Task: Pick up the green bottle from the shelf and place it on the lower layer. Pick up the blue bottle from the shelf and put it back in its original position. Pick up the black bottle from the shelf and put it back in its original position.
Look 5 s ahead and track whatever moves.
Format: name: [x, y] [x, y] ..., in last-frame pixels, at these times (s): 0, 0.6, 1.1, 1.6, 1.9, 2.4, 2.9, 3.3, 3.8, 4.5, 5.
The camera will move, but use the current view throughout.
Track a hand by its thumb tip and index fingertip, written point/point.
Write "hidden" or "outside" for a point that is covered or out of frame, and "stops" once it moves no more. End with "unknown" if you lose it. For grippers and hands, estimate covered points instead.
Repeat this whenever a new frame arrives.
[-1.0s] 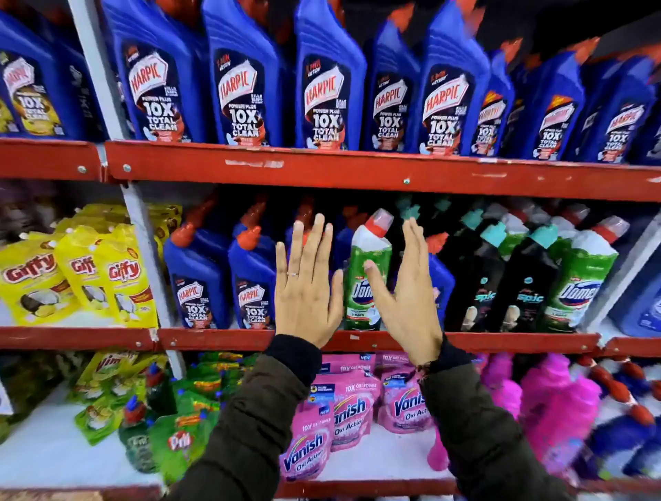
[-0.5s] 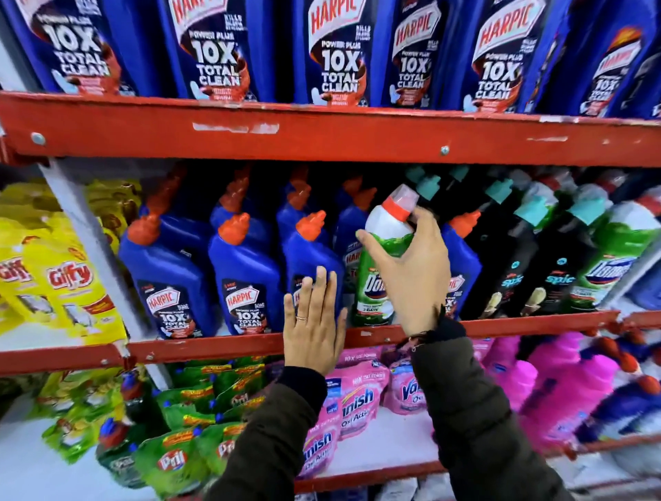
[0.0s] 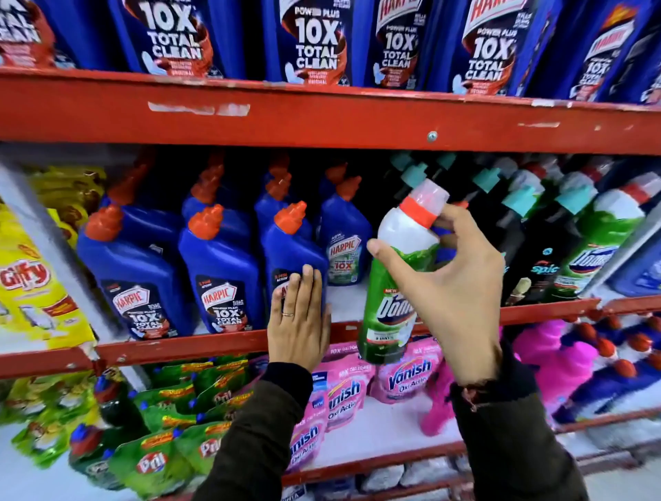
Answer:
green Domex bottle: [397, 277] [360, 412] [364, 418] stops
blue Harpic bottle: [446, 248] [446, 248] [446, 248] [426, 257] [393, 260] [365, 270] [370, 268] stops
black Spic bottle: [544, 250] [544, 250] [544, 250] [544, 250] [544, 250] [544, 250] [534, 249] [542, 244] [481, 247] [429, 261] [429, 261]
right hand: [376, 237]/[417, 213] [342, 409]/[370, 385] [341, 412]/[369, 373] [405, 244]/[442, 234] [375, 240]/[404, 236] [357, 243]/[399, 208] [556, 195]/[600, 201] [554, 206]/[586, 217] [489, 187]/[520, 188] [428, 244]/[469, 231] [347, 419]/[378, 397]

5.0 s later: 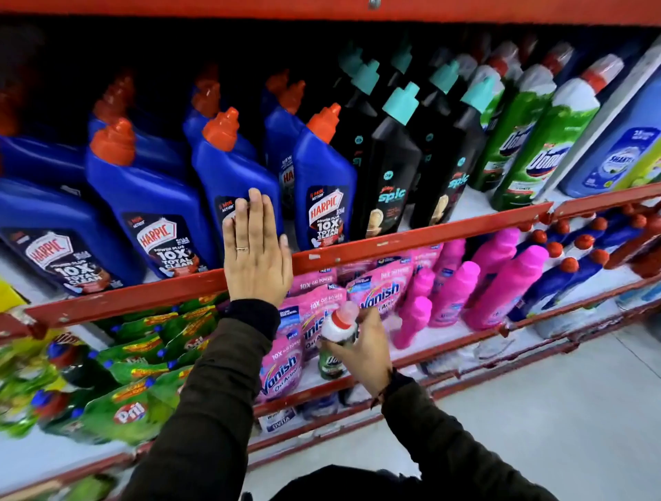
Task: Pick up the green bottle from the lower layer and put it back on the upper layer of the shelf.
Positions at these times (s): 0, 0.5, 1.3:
green Domex bottle: [337, 341] [409, 241] [510, 148]
right hand: [321, 344]/[349, 320] [399, 215]/[426, 191] [505, 119]/[553, 101]

